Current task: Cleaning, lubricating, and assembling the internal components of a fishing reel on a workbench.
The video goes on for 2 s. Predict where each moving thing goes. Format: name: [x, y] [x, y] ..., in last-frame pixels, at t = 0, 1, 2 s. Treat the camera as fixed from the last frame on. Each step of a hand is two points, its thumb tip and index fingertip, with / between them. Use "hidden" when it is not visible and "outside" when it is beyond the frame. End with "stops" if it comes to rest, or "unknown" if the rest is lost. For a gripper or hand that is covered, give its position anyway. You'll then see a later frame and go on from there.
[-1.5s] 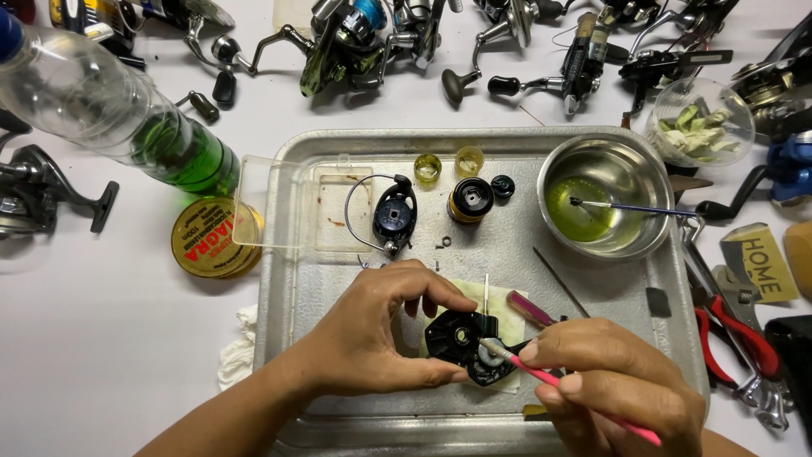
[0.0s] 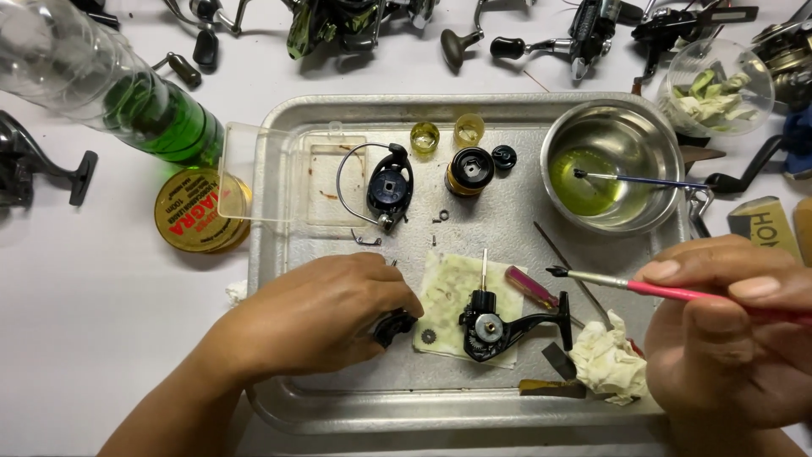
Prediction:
pink-handled paintbrush: [672, 292] [774, 253] outside
black reel side cover: [393, 326] [389, 348] hidden
left hand: [370, 348]/[415, 318] [450, 329]/[498, 280] [457, 353]/[451, 328]
right hand: [725, 304]/[741, 290] outside outside

